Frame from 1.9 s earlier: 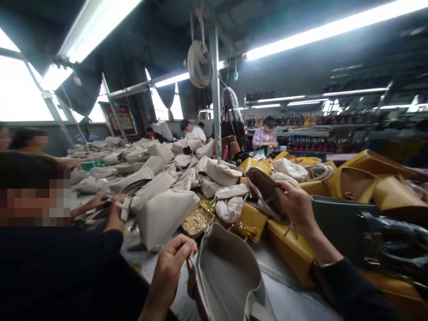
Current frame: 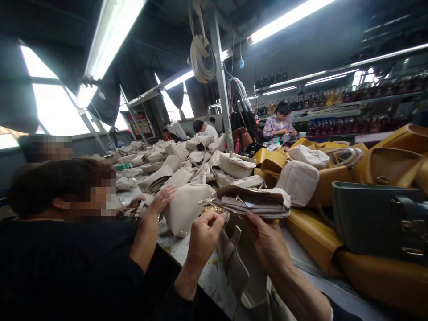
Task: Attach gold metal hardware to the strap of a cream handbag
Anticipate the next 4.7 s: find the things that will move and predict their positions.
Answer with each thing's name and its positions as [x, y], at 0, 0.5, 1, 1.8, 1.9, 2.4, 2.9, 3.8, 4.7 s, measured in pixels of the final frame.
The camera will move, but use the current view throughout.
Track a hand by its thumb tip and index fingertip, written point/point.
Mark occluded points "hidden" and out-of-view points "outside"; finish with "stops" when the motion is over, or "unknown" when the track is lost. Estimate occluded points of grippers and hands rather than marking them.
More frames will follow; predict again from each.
cream leather handbag with strap: [244, 267] [230, 275] [256, 251] [252, 272] [249, 270] [245, 265] [248, 283] [246, 285] [230, 251]
cream zippered inner pouch: [254, 202] [251, 240] [237, 257] [243, 266] [241, 261] [246, 250] [248, 261] [243, 257] hidden
left hand: [223, 213]/[223, 227] [217, 201]/[216, 200] [214, 211]/[213, 212] [226, 222]/[224, 220] [224, 219]/[224, 219] [230, 228]/[233, 224] [229, 232]/[228, 227] [232, 242]/[232, 230] [217, 239]/[227, 247]
right hand: [249, 210]/[253, 201] [232, 287]/[226, 260] outside [269, 305]/outside [267, 312]/outside [247, 310]/[259, 305] [243, 229]/[238, 228] [235, 232]/[234, 236] [221, 197]/[221, 197]

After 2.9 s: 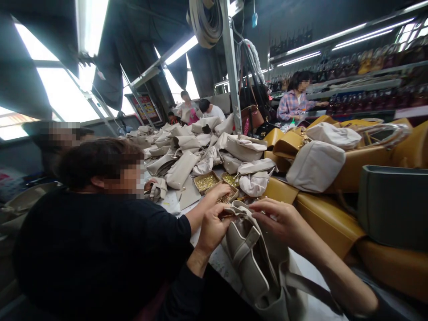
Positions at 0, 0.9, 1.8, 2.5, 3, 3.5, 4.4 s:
cream leather handbag with strap: [257, 267] [255, 269] [238, 236] [239, 225] [231, 220] [244, 234] [250, 283]
cream zippered inner pouch: [257, 245] [250, 241] hidden hidden hidden hidden [250, 262]
small gold screw: hidden hidden hidden hidden [233, 174] [230, 183] [241, 229]
left hand: [237, 217]/[237, 211] [240, 226]/[240, 215] [225, 223]/[235, 231] [229, 234]/[239, 234] [202, 198]/[205, 192] [232, 225]/[234, 227] [242, 231]/[245, 231]
right hand: [253, 215]/[247, 214] [243, 217]/[242, 220] [228, 181]/[229, 181] [234, 184]/[236, 181] [229, 173]/[231, 175] [228, 183]/[232, 184] [245, 236]/[245, 235]

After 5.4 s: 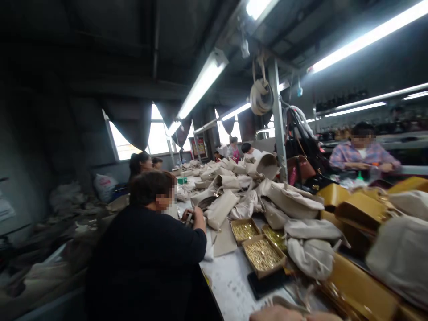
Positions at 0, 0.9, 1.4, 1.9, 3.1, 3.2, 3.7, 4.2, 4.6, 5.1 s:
cream leather handbag with strap: [284, 305] [284, 307] outside outside outside outside outside outside outside outside
left hand: [264, 263]/[265, 255] [240, 233]/[244, 240] outside [269, 311]/[262, 279] [265, 298]/[266, 286] [262, 294]/[263, 279] [262, 292]/[259, 278] [277, 306]/[274, 297] [280, 310]/[276, 300] [280, 310]/[278, 299]

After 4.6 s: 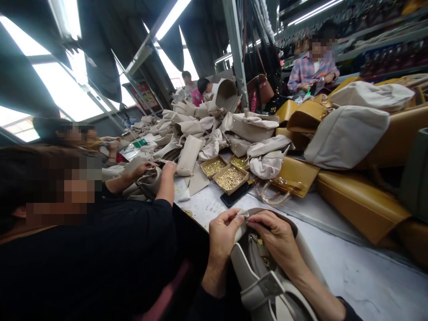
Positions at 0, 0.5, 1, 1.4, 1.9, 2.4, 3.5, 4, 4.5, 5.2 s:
cream leather handbag with strap: [267, 276] [268, 276] [267, 277] [267, 273] [266, 274] [267, 275] [265, 276] [266, 278] [267, 277] [259, 268]
left hand: [244, 217]/[241, 211] [244, 217]/[242, 210] [245, 218]/[243, 212] [245, 217]/[244, 212] [244, 216]/[241, 211] [245, 215]/[241, 210] [246, 213]/[242, 208] [246, 220]/[240, 208] [241, 215]/[237, 206] [232, 215]/[235, 206]
right hand: [250, 223]/[248, 224] [251, 223]/[248, 224] [251, 222]/[247, 225] [251, 219]/[252, 222] [252, 220]/[250, 222] [250, 217]/[252, 227] [250, 217]/[250, 222] [250, 216]/[248, 219] [252, 214]/[244, 215] [247, 213]/[246, 218]

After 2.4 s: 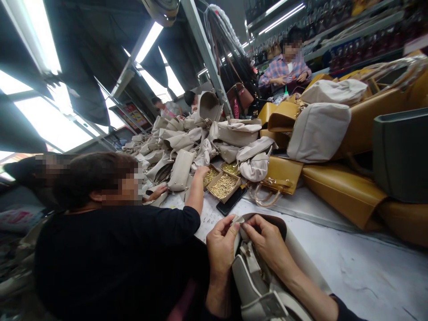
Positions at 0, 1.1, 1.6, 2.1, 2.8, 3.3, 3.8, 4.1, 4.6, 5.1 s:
cream leather handbag with strap: [266, 281] [265, 283] [266, 285] [266, 284] [257, 275] [254, 257] [246, 242] [241, 240] [232, 247] [234, 246]
left hand: [239, 223]/[235, 217] [239, 221]/[235, 216] [240, 228]/[234, 216] [235, 223]/[231, 215] [226, 225]/[228, 215] [231, 223]/[235, 216] [226, 229]/[228, 224] [223, 232]/[224, 226] [214, 234]/[212, 232] [225, 232]/[223, 229]
right hand: [244, 223]/[247, 233] [244, 223]/[245, 229] [244, 222]/[242, 226] [245, 221]/[237, 223] [240, 220]/[240, 225] [244, 222]/[245, 226] [231, 186]/[231, 187] [227, 193]/[227, 189] stops

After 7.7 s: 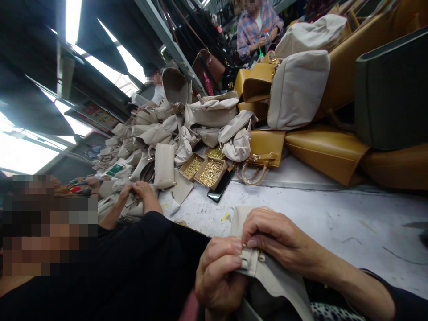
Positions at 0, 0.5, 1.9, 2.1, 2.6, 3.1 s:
cream leather handbag with strap: [269, 281] [267, 288] [269, 297] [272, 300] [267, 294] [269, 292]
small gold stud: [244, 245] hidden hidden hidden [244, 256] [246, 257]
left hand: [247, 262]/[239, 263] [246, 274]/[243, 280] [248, 276]/[253, 284] [249, 274]/[252, 287] [247, 267]/[250, 281] [247, 267]/[251, 281]
right hand: [248, 241]/[248, 249] [256, 258]/[255, 269] [243, 267]/[258, 267] [241, 266]/[267, 264] [248, 260]/[243, 260] [247, 262]/[251, 261]

